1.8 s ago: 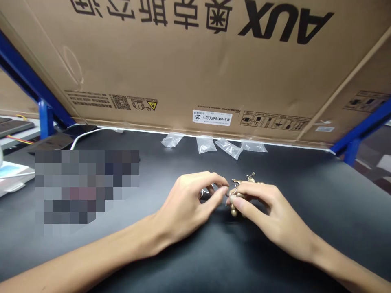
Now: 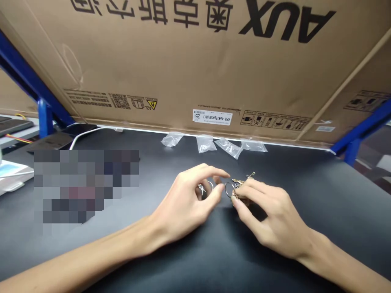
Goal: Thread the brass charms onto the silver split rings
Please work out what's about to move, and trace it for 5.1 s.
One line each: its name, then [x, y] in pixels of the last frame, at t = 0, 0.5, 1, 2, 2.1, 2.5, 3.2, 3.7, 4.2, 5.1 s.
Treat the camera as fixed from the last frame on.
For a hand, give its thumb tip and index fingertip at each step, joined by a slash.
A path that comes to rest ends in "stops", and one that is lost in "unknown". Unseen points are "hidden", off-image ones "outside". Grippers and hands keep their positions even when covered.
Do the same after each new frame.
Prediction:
silver split ring: [230, 189] [226, 185] [228, 177] [235, 189] [234, 189] [231, 190] [233, 194] [230, 196] [232, 194] [229, 196]
brass gourd and coin charm bunch: [237, 192] [219, 190] [232, 186] [239, 205] [239, 205] [239, 205] [238, 207] [235, 200] [234, 200] [232, 198]
left hand: [223, 186]/[230, 180] [222, 180]/[226, 182] [231, 187]/[225, 189] [225, 186]/[226, 181] [232, 191]/[230, 193] [236, 193]/[232, 200] [236, 194]/[234, 207] [228, 196]/[226, 205] [224, 199]/[226, 204] [228, 189]/[229, 195]
right hand: [238, 202]/[234, 204] [234, 197]/[227, 188] [233, 200]/[228, 190] [241, 187]/[233, 186] [240, 188]/[232, 188] [234, 199]/[224, 181] [237, 194]/[228, 195] [239, 197]/[231, 197] [231, 203]/[230, 215] [232, 203]/[234, 217]

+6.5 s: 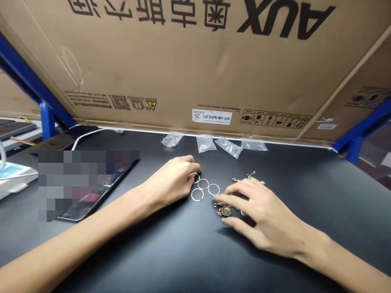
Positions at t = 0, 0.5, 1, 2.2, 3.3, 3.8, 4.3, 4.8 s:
silver split ring: [194, 178] [192, 179] [192, 179] [189, 178] [231, 200] [222, 189] [212, 175] [219, 183]
left hand: [192, 174]/[199, 177] [190, 160]/[182, 169] [190, 165]/[179, 173] [184, 175]/[182, 180] [229, 203]/[227, 220] [218, 195]/[224, 199] [207, 183]/[210, 188] [214, 195]/[216, 200]
right hand: [228, 213]/[218, 199] [264, 154]/[267, 170] [256, 162]/[265, 179] [252, 168]/[262, 182] [244, 194]/[229, 198] [247, 182]/[238, 175] [249, 181]/[247, 183] [234, 192]/[231, 197]

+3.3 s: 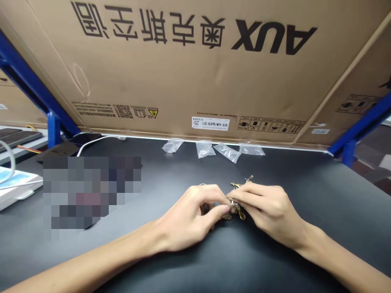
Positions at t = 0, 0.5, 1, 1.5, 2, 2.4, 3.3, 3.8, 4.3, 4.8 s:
silver split ring: [231, 203] [222, 194] [213, 180] [219, 188] [223, 192] [217, 179] [216, 180] [217, 181] [217, 182] [219, 187]
brass gourd charm: hidden hidden hidden hidden hidden [255, 184] [255, 188] [255, 187] [249, 179] [240, 189]
left hand: [229, 206]/[228, 223] [218, 199]/[224, 203] [209, 188]/[211, 193] [215, 199]/[217, 204] [219, 203]/[221, 207] [215, 187]/[218, 190] [216, 186]/[216, 191] [217, 187]/[216, 192] [216, 189]/[216, 194] [216, 194]/[218, 201]
right hand: [243, 198]/[230, 202] [246, 186]/[238, 180] [249, 185]/[247, 187] [234, 196]/[231, 201] [231, 204]/[228, 208] [254, 176]/[250, 178] [250, 182]/[248, 185] [253, 181]/[250, 182] [252, 180]/[249, 181] [241, 185]/[242, 191]

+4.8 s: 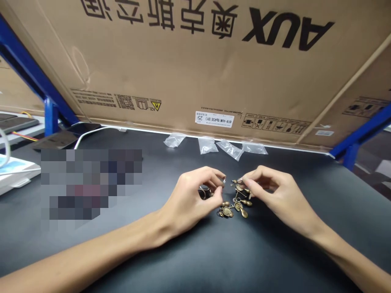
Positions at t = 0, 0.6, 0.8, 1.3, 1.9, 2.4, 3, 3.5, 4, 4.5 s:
silver split ring: [222, 183] [227, 188] [226, 186] [216, 164] [217, 170] [220, 176] [225, 183] [224, 182] [225, 185] [226, 190]
brass gourd charm: [243, 186] [232, 192] [230, 193] [217, 175] [219, 184] [221, 184] hidden hidden hidden hidden
flat brass charm: [240, 186] [240, 186] [240, 186] [240, 186] [237, 184] [240, 180] [232, 189] [229, 196] stops
left hand: [219, 190]/[221, 197] [223, 196]/[228, 201] [222, 195]/[225, 200] [216, 171]/[216, 175] [222, 173]/[218, 178] [219, 185]/[219, 189] [224, 193]/[222, 197] [221, 192]/[223, 195] [221, 193]/[221, 199] [223, 200]/[223, 204]
right hand: [245, 182]/[244, 188] [237, 196]/[231, 196] [239, 200]/[229, 197] [253, 185]/[244, 182] [241, 184]/[237, 185] [244, 179]/[239, 183] [234, 188]/[230, 193] [233, 194]/[230, 198] stops

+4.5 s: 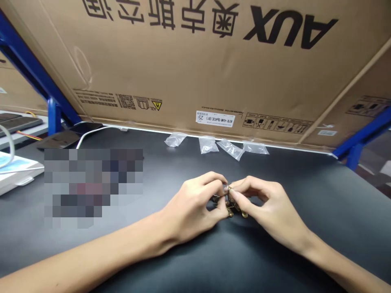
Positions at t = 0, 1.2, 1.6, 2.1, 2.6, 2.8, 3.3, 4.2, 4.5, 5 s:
flat brass charm: [230, 194] [233, 193] [232, 197] [232, 191] [235, 191] [234, 187] [233, 188] [234, 190] [232, 188] [234, 186]
right hand: [233, 195]/[230, 201] [235, 202]/[236, 213] [234, 208]/[239, 220] [234, 201]/[240, 213] [235, 203]/[239, 215] [237, 203]/[237, 214] [237, 203]/[244, 210] [238, 190]/[232, 192] [237, 192]/[235, 187] [238, 196]/[250, 194]

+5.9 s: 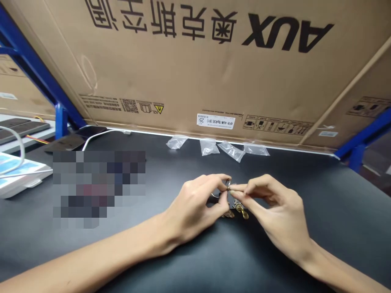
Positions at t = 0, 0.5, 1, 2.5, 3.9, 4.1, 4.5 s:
flat brass charm: [232, 190] [230, 189] [235, 188] [240, 177] stops
silver split ring: hidden [218, 192] [218, 192] [218, 192] [236, 190] [235, 192] [223, 180]
left hand: [224, 193]/[228, 195] [222, 192]/[225, 194] [231, 185]/[225, 189] [219, 185]/[215, 192] [239, 194]/[240, 204] [235, 195]/[235, 203] [222, 187]/[223, 191]
right hand: [238, 197]/[245, 195] [236, 193]/[232, 194] [240, 191]/[245, 200] [233, 190]/[231, 189] [241, 188]/[235, 190] [242, 190]/[237, 187] [249, 198]/[243, 201]

